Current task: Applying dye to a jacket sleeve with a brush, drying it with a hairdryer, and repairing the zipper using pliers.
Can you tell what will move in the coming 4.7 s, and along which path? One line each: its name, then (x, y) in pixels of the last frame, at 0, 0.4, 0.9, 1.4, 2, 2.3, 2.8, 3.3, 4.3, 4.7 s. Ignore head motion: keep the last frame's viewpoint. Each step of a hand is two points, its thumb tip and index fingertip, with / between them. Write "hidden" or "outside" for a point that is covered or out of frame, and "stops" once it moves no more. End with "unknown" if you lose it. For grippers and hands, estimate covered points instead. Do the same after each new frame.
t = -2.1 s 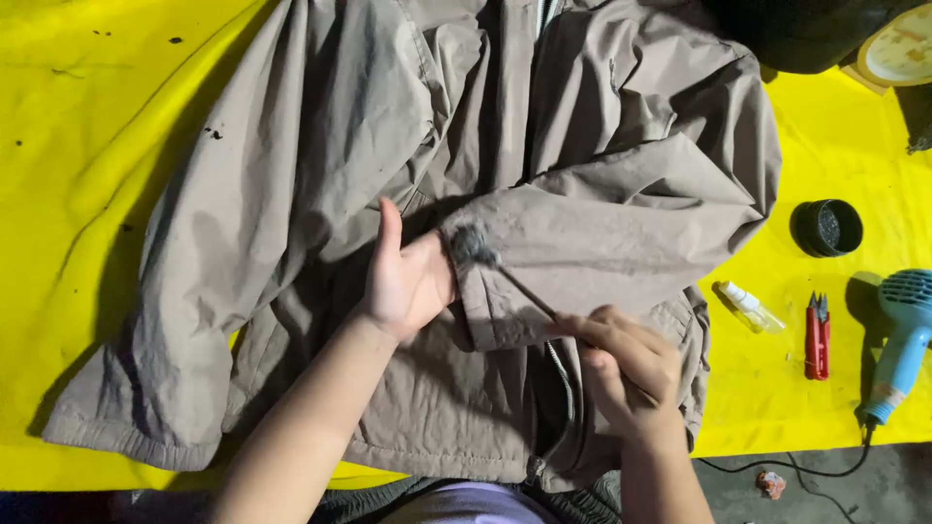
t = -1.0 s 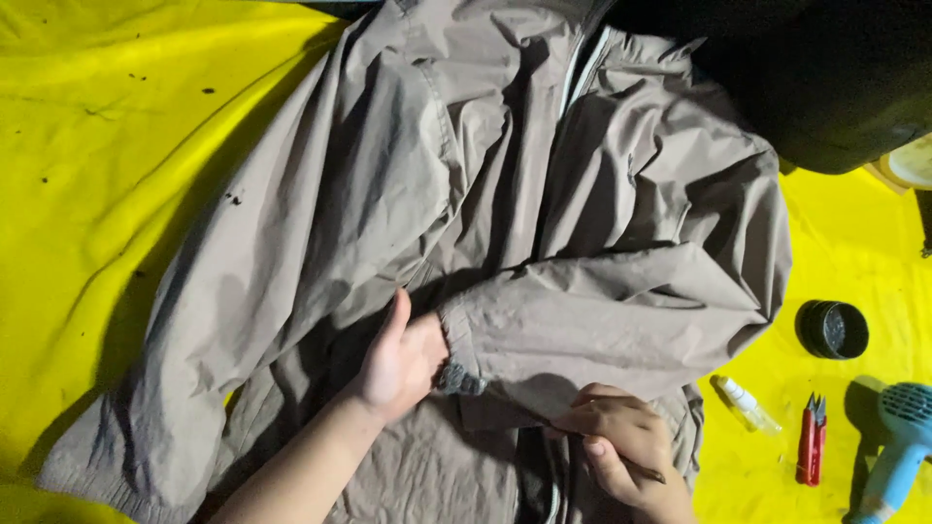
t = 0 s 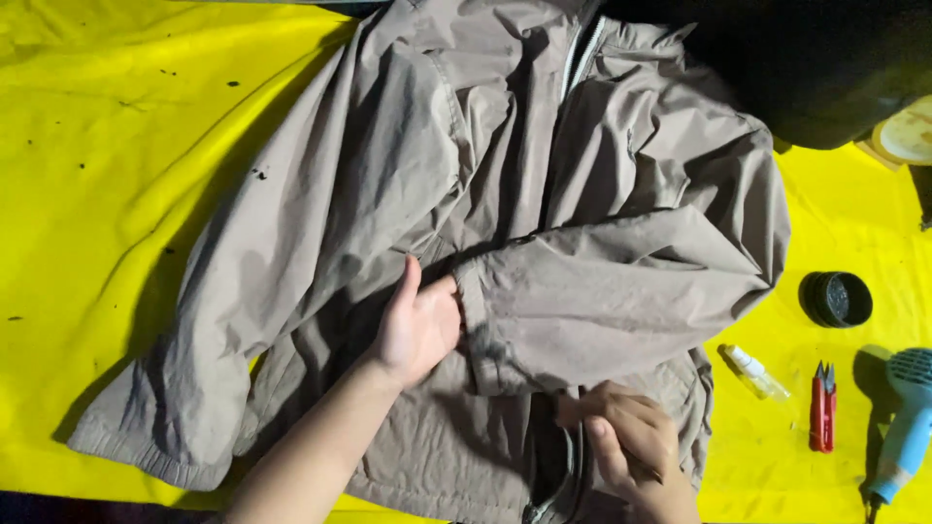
dye brush with dark wad tip: (561, 403) (567, 395) (548, 367) (589, 404) (553, 360) (576, 405) (533, 342) (571, 422) (554, 345) (543, 396)
left hand: (412, 256)/(502, 263) (418, 259)/(502, 270) (415, 246)/(497, 261) (414, 247)/(498, 262) (411, 245)/(490, 261) (413, 249)/(506, 264) (406, 243)/(487, 275) (400, 247)/(493, 261) stops
right hand: (591, 420)/(568, 418) (625, 429)/(593, 418) (575, 394)/(549, 382) (627, 421)/(597, 418) (576, 382)/(552, 378) (596, 408)/(572, 404) (552, 356)/(535, 346) (602, 412)/(573, 423) (601, 362)/(567, 360) (574, 397)/(556, 410)

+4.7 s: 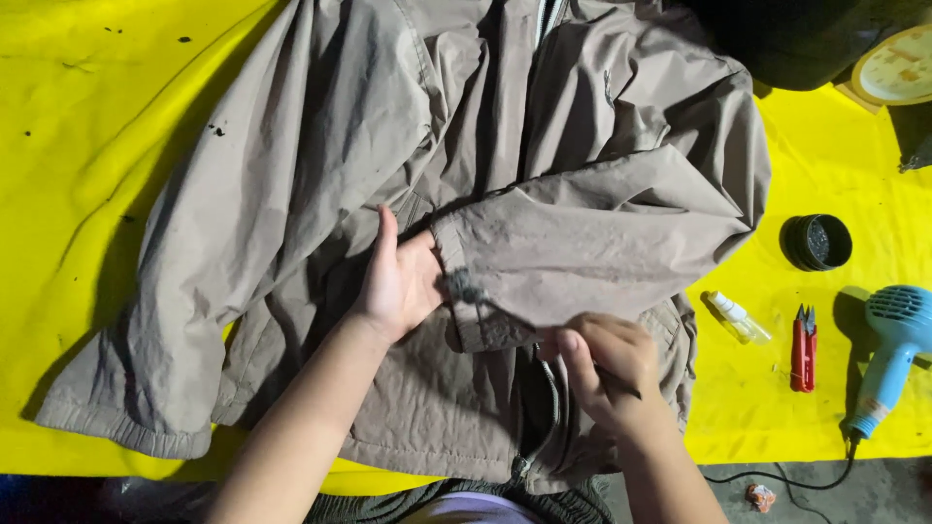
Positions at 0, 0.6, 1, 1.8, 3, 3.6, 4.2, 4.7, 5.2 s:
dye brush with dark wad tip: (536, 332) (515, 293) (557, 364) (838, 356) (819, 298) (802, 302) stops
small clear spray bottle: (738, 317) (738, 317) (738, 317) (738, 317) (738, 317) (714, 314) (569, 299) (447, 285) (453, 301)
left hand: (380, 207)/(481, 219) (383, 200)/(480, 221) (384, 206)/(479, 213) (400, 210)/(477, 218) (413, 208)/(481, 212) (415, 204)/(480, 210) (399, 202)/(468, 213) (379, 200)/(461, 228) (382, 191)/(471, 227)
right hand: (568, 335)/(549, 353) (541, 302)/(524, 311) (578, 355)/(554, 365) (862, 336)/(799, 337) (790, 310)/(833, 301) (703, 320)/(697, 286) (460, 258)/(491, 239) (422, 295)/(453, 274) (457, 328)/(479, 313)

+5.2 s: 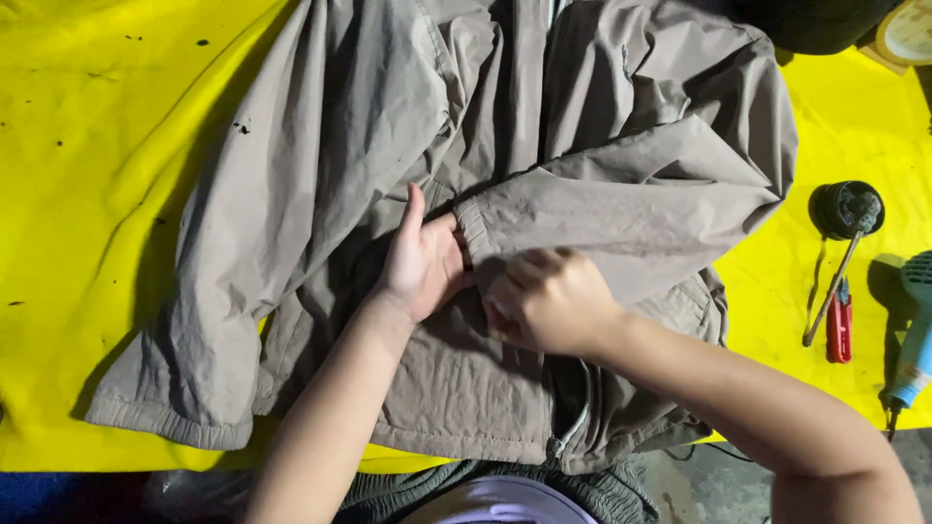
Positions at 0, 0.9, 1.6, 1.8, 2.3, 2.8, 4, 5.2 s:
small clear spray bottle: (488, 282) (499, 309) (513, 323) (517, 327) (513, 325) (509, 323) (628, 346) (816, 261)
left hand: (412, 176)/(501, 208) (432, 185)/(502, 207) (439, 182)/(499, 211) (438, 185)/(495, 207) (434, 186)/(477, 219) (437, 182)/(494, 210) (445, 185)/(503, 197) (455, 191)/(508, 204)
right hand: (492, 310)/(513, 294) (482, 314)/(518, 298) (486, 305)/(513, 284) (498, 328)/(535, 311) (454, 243)/(486, 229) (493, 329)/(524, 316) (603, 347)/(610, 332) (843, 282)/(893, 275)

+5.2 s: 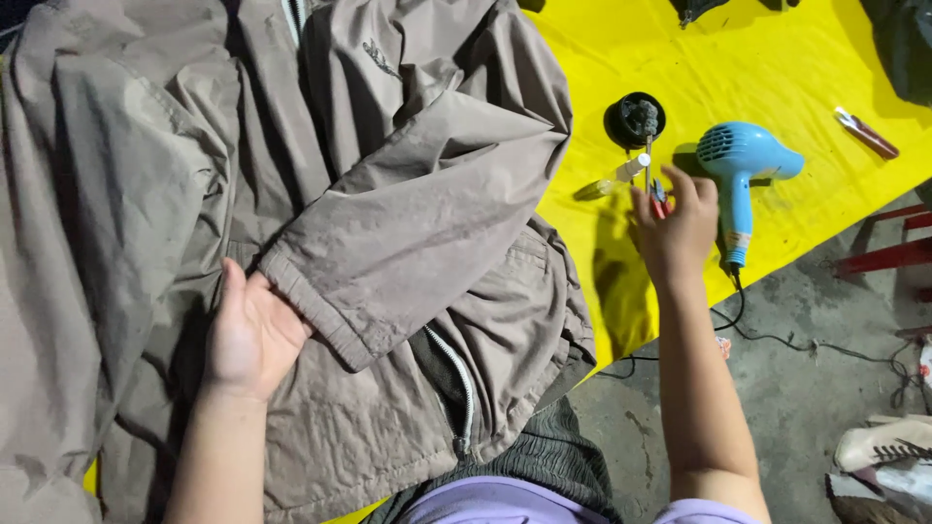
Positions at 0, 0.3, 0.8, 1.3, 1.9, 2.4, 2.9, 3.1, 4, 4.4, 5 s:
taupe zip jacket: (284, 233) (282, 233) (280, 236) (269, 242) (256, 249) (242, 251) (257, 240) (256, 241) (268, 232) (272, 233) (262, 235)
dye brush with dark wad tip: (647, 172) (655, 176) (689, 137) (688, 118) (326, 305) (304, 299) (459, 336) (631, 230) (663, 151) (646, 155) (620, 181)
small clear spray bottle: (615, 178) (615, 178) (615, 178) (615, 178) (615, 178) (615, 178) (615, 178) (615, 178) (615, 178) (615, 178) (627, 152)
left hand: (225, 255)/(301, 241) (226, 254)/(303, 239) (225, 262)/(309, 239) (191, 277)/(309, 242) (161, 291)/(282, 253) (163, 276)/(273, 243) (183, 265)/(295, 234) (218, 260)/(304, 231) (227, 254)/(305, 228) (221, 256)/(303, 234) (221, 260)/(304, 232)
right hand: (638, 189)/(668, 169) (656, 215)/(663, 208) (698, 134)/(690, 130) (701, 100)/(682, 115) (346, 316)/(323, 309) (321, 312)/(308, 312) (474, 347)/(447, 338) (663, 246)/(627, 220) (683, 171)/(670, 180) (610, 176)/(655, 134) (596, 141)/(598, 149)

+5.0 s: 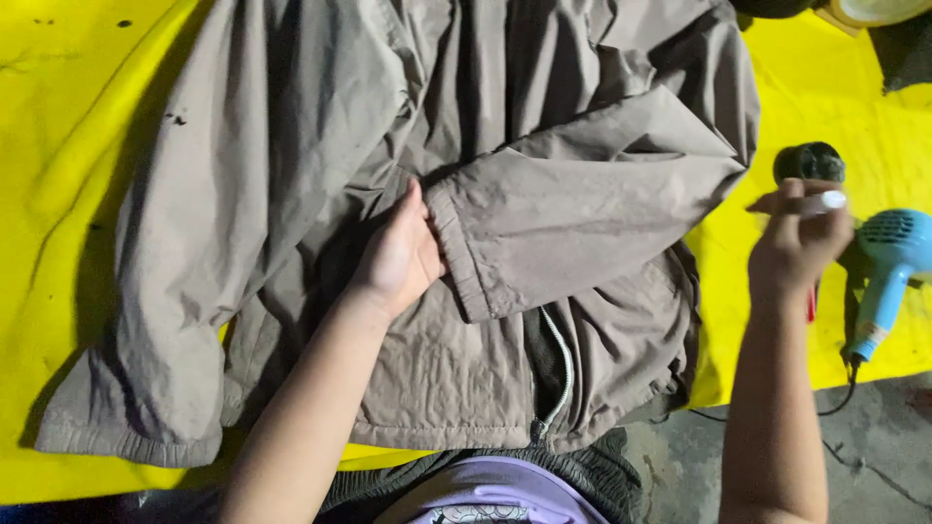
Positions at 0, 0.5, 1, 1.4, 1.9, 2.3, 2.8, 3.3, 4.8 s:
small clear spray bottle: (815, 205) (451, 223) (442, 243) (454, 297) (458, 291) (461, 286) (465, 280) (452, 253) (761, 262)
left hand: (413, 181)/(478, 179) (404, 185)/(460, 187) (398, 182)/(451, 212) (403, 179)/(444, 218) (403, 176)/(465, 189) (393, 194)/(447, 210) (397, 175)/(471, 189) (393, 173)/(460, 201) (370, 187)/(470, 182)
right hand: (796, 184)/(794, 192) (411, 240)/(450, 188) (418, 258)/(451, 222) (442, 307)/(462, 275) (435, 254)/(451, 221) (437, 282)/(464, 251) (459, 292)/(479, 262) (435, 270)/(451, 221) (745, 248)/(752, 266)

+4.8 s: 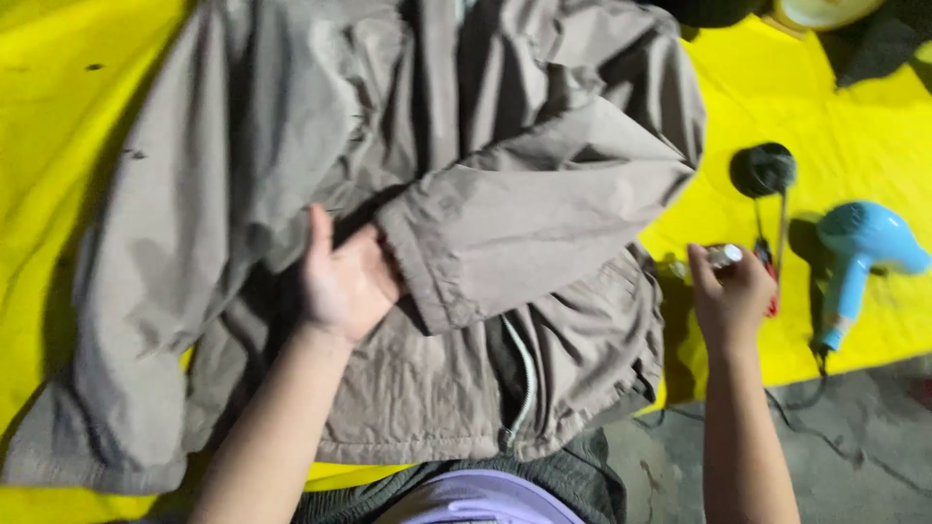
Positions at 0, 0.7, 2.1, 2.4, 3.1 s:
blue hair dryer: (862, 250) (867, 245) (542, 239) (551, 286) (574, 302)
left hand: (312, 210)/(417, 199) (296, 214)/(411, 191) (331, 204)/(400, 223) (334, 206)/(423, 196) (329, 206)/(420, 198)
right hand: (697, 247)/(706, 265) (813, 268)/(870, 282) (553, 293)/(563, 273) (570, 335)/(592, 333) (588, 350)/(611, 354)

